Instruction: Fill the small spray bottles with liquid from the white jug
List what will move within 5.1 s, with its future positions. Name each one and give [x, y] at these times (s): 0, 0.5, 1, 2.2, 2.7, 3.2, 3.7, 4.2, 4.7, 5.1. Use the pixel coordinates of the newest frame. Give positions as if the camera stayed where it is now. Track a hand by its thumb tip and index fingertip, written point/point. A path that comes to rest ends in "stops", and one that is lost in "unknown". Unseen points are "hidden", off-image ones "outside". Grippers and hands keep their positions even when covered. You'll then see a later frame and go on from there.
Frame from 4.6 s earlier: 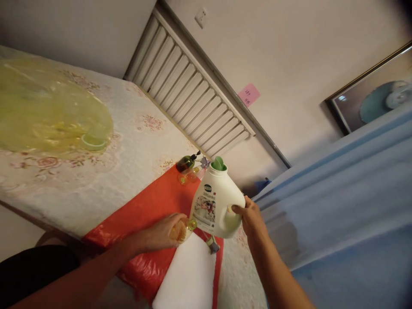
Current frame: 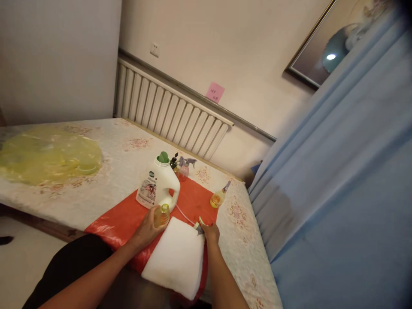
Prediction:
small yellow spray bottle: [162, 216] [162, 217] [159, 216] [157, 222] stops
grey trigger spray head with tube: [200, 227] hidden hidden [184, 197] [161, 202] [162, 202] [162, 205] stops
left hand: [167, 221]/[161, 207] [166, 222]/[161, 207] [163, 223]/[160, 208] [161, 229]/[157, 212] stops

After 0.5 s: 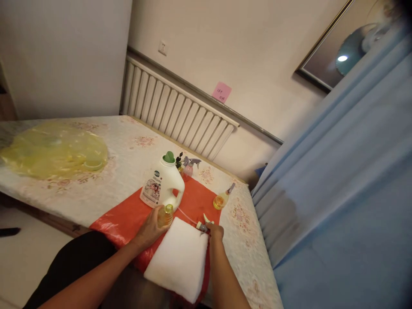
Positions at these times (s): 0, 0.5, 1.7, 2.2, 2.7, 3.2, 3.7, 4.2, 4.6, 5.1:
small yellow spray bottle: [165, 216] [163, 216] [161, 222] stops
grey trigger spray head with tube: hidden hidden [189, 198] [164, 202] [165, 202] [166, 205] stops
left hand: [170, 222]/[165, 206] [167, 223]/[164, 208] [164, 229]/[161, 211] [162, 230]/[159, 212] stops

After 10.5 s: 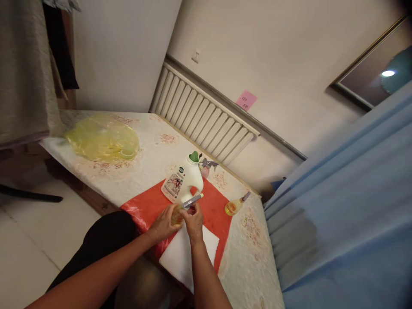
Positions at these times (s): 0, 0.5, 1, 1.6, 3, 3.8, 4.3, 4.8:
small yellow spray bottle: [177, 215] [177, 215] [177, 215] [177, 216] [177, 216] [178, 215] [180, 215] [190, 211]
grey trigger spray head with tube: [191, 202] [191, 201] [191, 202] [191, 201] [191, 201] [190, 202] [192, 201] [201, 192]
left hand: [180, 222]/[179, 205] [179, 222]/[178, 205] [179, 222]/[178, 205] [180, 222]/[179, 206] [180, 222]/[179, 206] [180, 223]/[179, 204] [182, 222]/[181, 205] [189, 217]/[187, 199]
right hand: [183, 210]/[186, 205] [183, 209]/[185, 204] [183, 210]/[185, 204] [184, 209]/[184, 206] [184, 210]/[184, 206] [198, 224]/[199, 217] [215, 246]/[210, 240] [217, 246]/[212, 240]

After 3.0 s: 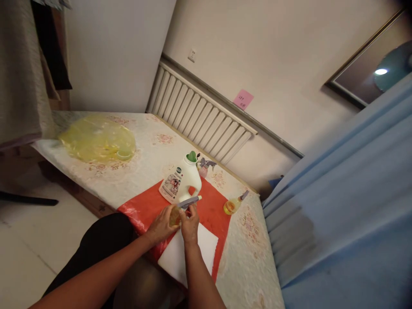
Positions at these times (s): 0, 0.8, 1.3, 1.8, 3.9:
small yellow spray bottle: [175, 216] [176, 216] [177, 215] [185, 212] [227, 193]
grey trigger spray head with tube: [189, 202] [187, 203] [187, 201] [194, 192] [236, 184]
left hand: [179, 222]/[177, 206] [179, 223]/[177, 205] [180, 223]/[179, 205] [187, 217]/[185, 199] [220, 210]/[221, 209]
right hand: [182, 210]/[182, 207] [197, 224]/[197, 217] [214, 246]/[209, 240] stops

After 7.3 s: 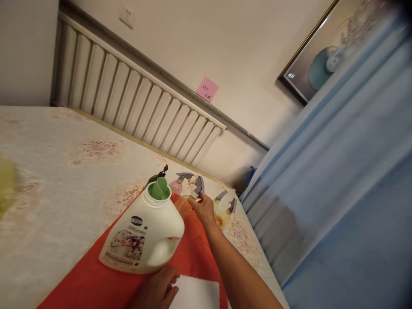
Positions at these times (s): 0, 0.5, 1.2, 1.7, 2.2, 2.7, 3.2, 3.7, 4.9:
white jug with green spout: [145, 232] [145, 232] [145, 232] [145, 232] [145, 232] [145, 232] [145, 232] [145, 232] [130, 218]
small yellow spray bottle: [186, 207] [199, 260] [184, 301] [173, 302] [157, 304] [155, 307] [155, 305] [153, 308] hidden
grey trigger spray head with tube: [199, 186] [225, 231] [204, 267] [211, 271] [238, 291] [242, 276] [210, 264] [195, 270] [175, 298]
left hand: [172, 289]/[178, 285] [179, 301]/[178, 254] outside/[188, 272] outside/[181, 276] outside/[166, 277] outside/[162, 276] outside/[160, 275] outside/[160, 276] unknown
right hand: [190, 198]/[191, 197] [213, 249]/[217, 253] [194, 298]/[196, 293] [198, 296]/[200, 285] [221, 306]/[220, 287] [236, 289]/[234, 285] [208, 268]/[209, 267] [199, 273]/[198, 273] [143, 221]/[153, 213]

